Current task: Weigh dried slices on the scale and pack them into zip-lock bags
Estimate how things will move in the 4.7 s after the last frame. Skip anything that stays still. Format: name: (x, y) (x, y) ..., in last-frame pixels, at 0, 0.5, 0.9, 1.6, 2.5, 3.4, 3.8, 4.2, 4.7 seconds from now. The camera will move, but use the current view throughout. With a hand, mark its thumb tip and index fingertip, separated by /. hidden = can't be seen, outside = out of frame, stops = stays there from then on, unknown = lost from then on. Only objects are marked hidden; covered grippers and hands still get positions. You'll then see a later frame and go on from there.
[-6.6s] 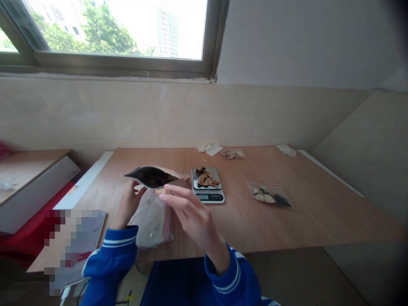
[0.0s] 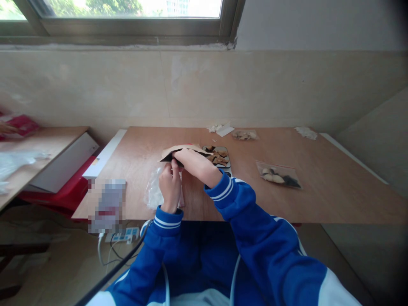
brown kraft paper pouch: (178, 154) (182, 143) (180, 136) stops
dark oval dried slice: hidden hidden hidden hidden hidden hidden hidden (230, 148) (246, 167)
dark curled dried slice: hidden (224, 140) (243, 160) (240, 164) (225, 156) stops
left hand: (173, 161)/(180, 171) (165, 139)/(176, 150) (171, 148)/(178, 151) (181, 176)/(182, 181) (181, 176)/(183, 182) (177, 184)/(175, 191) stops
right hand: (176, 160)/(173, 164) (222, 144)/(230, 135) (244, 160)/(248, 157) (240, 166)/(240, 161) (234, 161)/(232, 153) (242, 165)/(237, 164) (224, 148)/(224, 147) (228, 146)/(228, 147) (245, 172)/(241, 166)

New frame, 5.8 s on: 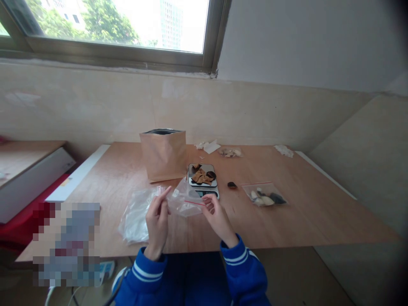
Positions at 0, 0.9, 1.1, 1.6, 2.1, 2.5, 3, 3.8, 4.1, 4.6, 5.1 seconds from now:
clear zip-lock bag with red strip: (186, 199) (180, 193) (180, 193) (181, 190) (179, 189) (178, 188) (180, 189) stops
handful of brown dried slices: (203, 178) (207, 179) (208, 179) (201, 176) (186, 185) (181, 191) (182, 192) (182, 192) (183, 192) hidden hidden
bunch of tan dried slices: hidden (197, 175) (197, 175) (197, 175) (197, 175) (198, 174) (198, 173) (204, 173) (196, 176) (188, 184) (184, 192)
left hand: (166, 200)/(169, 189) (176, 184)/(176, 179) stops
right hand: (199, 205)/(200, 201) (203, 179)/(203, 174) (205, 178)/(205, 175) (205, 171)/(199, 171) (181, 182)/(183, 184) (191, 175)/(187, 174) (197, 175)/(198, 171) (202, 175)/(203, 169) (194, 178)/(194, 172) (186, 186)/(183, 178) (200, 173)/(195, 168)

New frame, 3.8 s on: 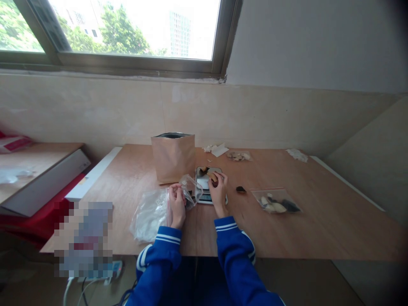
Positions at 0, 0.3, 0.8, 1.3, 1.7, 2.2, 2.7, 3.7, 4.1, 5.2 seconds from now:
clear zip-lock bag with red strip: (189, 191) (189, 191) (189, 192) (189, 192) (189, 193) (191, 197) (190, 202) (184, 193) (189, 200) (201, 210)
bunch of tan dried slices: (213, 177) (205, 180) (197, 187) (193, 195) (194, 195) (193, 202) hidden hidden hidden hidden
dark brown dried slice pieces: (204, 170) (204, 170) (204, 170) (204, 170) (203, 173) (195, 184) (193, 189) hidden hidden hidden
left hand: (182, 186)/(180, 188) (182, 187)/(181, 187) (183, 187)/(183, 188) (182, 186)/(182, 188) (181, 186)/(182, 188) (184, 187)/(183, 190) (187, 193)/(183, 198) (194, 196)/(191, 199) (182, 198)/(180, 205) (186, 206)/(194, 199)
right hand: (211, 179)/(211, 173) (203, 181)/(203, 175) (195, 189)/(192, 181) (209, 177)/(203, 172) (201, 173)/(198, 170) (188, 184)/(191, 182) (193, 191)/(191, 188) (192, 201)/(190, 189) (202, 199)/(201, 201) (214, 193)/(213, 201)

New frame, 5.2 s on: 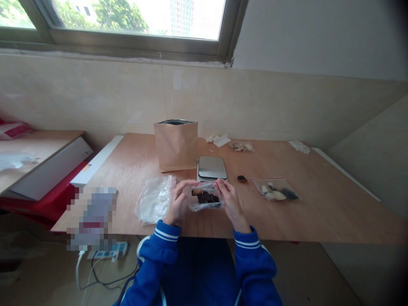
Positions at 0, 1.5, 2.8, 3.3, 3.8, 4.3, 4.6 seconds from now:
right hand: (217, 180)/(215, 188) (199, 182)/(195, 187) (219, 188)/(217, 189) (215, 190)/(211, 190) (222, 189)/(216, 188) (224, 190)/(218, 190) (226, 190)/(220, 191)

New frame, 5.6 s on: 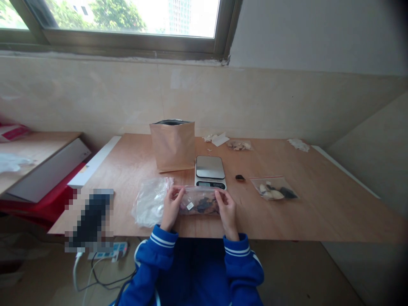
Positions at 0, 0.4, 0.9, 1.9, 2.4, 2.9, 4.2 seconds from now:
clear zip-lock bag with red strip: (199, 201) (199, 201) (199, 203) (199, 205) (199, 205) (198, 207) (199, 209)
left hand: (185, 189)/(184, 190) (185, 189)/(184, 190) (189, 192)/(189, 192) (192, 196)/(194, 195) (192, 195)/(192, 195) (195, 197)/(195, 197) (195, 198)/(197, 198)
right hand: (216, 192)/(215, 191) (217, 192)/(215, 191) (213, 193)/(212, 192) (210, 195)/(209, 195) (210, 195)/(209, 195) (206, 197)/(206, 198) (206, 194)/(203, 200)

